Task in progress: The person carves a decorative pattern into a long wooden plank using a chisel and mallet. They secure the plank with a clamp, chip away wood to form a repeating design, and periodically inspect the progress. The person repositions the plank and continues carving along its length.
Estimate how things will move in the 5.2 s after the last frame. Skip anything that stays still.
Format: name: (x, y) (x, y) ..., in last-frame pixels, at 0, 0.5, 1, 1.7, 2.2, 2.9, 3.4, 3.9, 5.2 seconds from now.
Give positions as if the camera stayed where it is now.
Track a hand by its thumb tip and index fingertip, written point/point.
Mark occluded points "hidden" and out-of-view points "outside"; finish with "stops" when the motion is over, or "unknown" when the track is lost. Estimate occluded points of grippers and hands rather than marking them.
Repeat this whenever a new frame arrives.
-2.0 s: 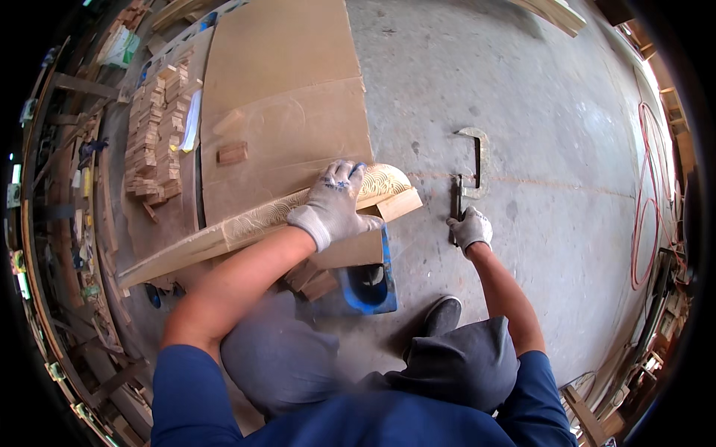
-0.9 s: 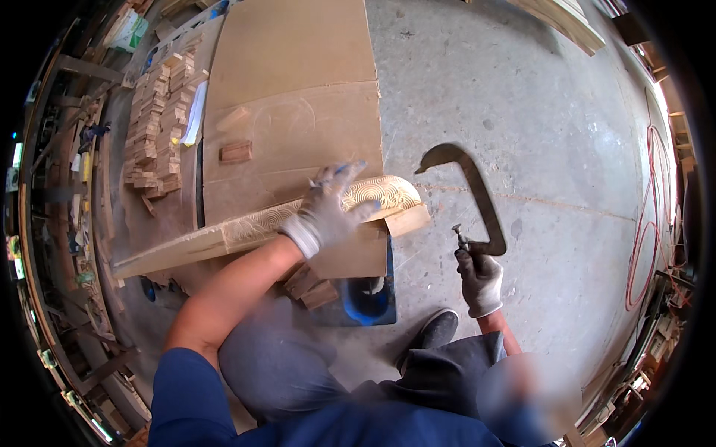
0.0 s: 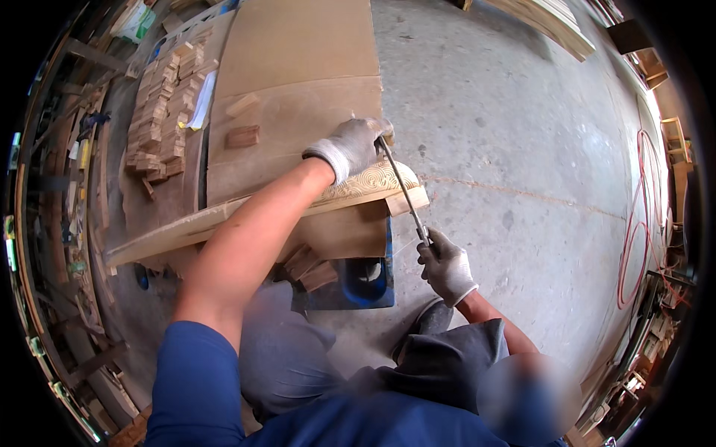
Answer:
large metal C-clamp: (409, 201) (422, 201) (425, 207) (425, 209) (426, 210) (426, 209) (417, 216) (412, 212) (424, 212)
left hand: (380, 146)/(386, 144) (379, 146)/(390, 144) (385, 149)/(396, 146) (428, 158)/(416, 156) (419, 142)/(417, 144) (411, 140)/(419, 144) (411, 144)/(418, 147) (406, 139)/(412, 144) (413, 137)/(417, 142)
right hand: (421, 248)/(423, 234) (422, 246)/(418, 241) (419, 248)/(414, 241) (415, 248)/(414, 240) (416, 258)/(417, 250) (437, 266)/(427, 269) (432, 291)/(437, 275) (426, 286)/(419, 286) (445, 281)/(427, 278)

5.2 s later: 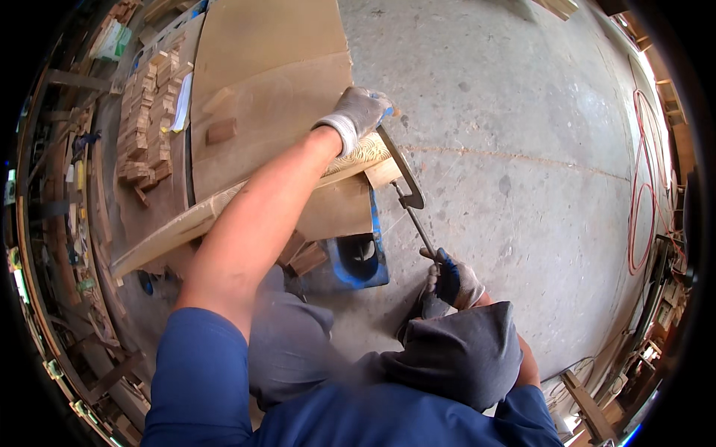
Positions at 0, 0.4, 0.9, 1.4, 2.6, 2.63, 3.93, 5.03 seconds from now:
right hand: (442, 254)/(424, 252) (436, 258)/(427, 262) (429, 269)/(444, 244) (429, 259)/(427, 256) (425, 255)/(437, 262) (425, 254)/(437, 262) (438, 251)/(426, 260) (439, 247)/(430, 269)

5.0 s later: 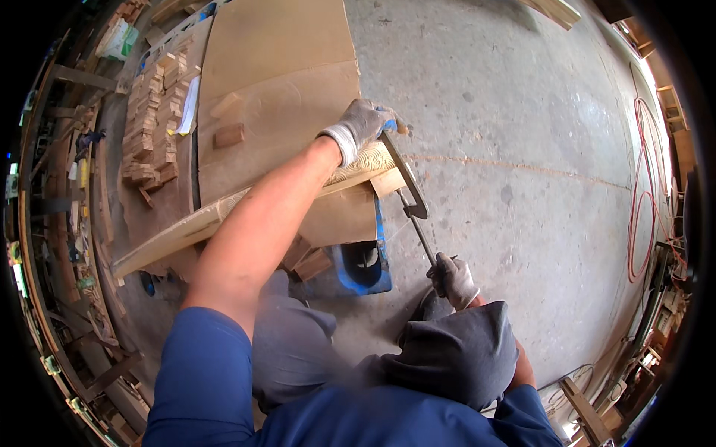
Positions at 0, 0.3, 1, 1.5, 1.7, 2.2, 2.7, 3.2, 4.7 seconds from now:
right hand: (441, 255)/(432, 276) (437, 259)/(435, 274) (428, 270)/(444, 271) (429, 265)/(441, 268) (428, 266)/(439, 268) (427, 268)/(436, 276) (427, 266)/(434, 271) (427, 263)/(434, 274) (433, 259)/(423, 267)

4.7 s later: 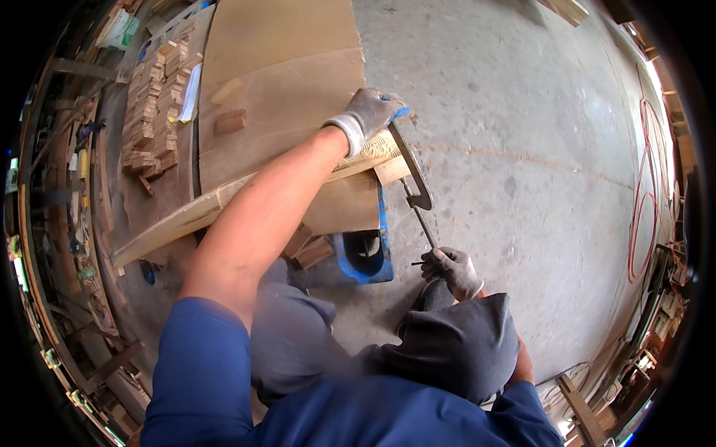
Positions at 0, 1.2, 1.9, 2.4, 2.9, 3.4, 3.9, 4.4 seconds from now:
large metal C-clamp: (421, 184) (421, 162) stops
long curved wooden plank: (234, 191) (242, 178) (242, 178) (236, 180) (246, 176) stops
left hand: (403, 107)/(407, 113) (397, 89)/(404, 93) (395, 89)/(401, 95) (397, 83)/(380, 88) (388, 92)/(372, 95) (387, 92)/(374, 100) stops
right hand: (435, 249)/(425, 257) (444, 209)/(433, 238) (435, 219)/(430, 230) (421, 254)/(439, 218) (419, 237)/(437, 211) (431, 231)/(436, 209) (431, 233)/(430, 219) (434, 228)/(425, 223)

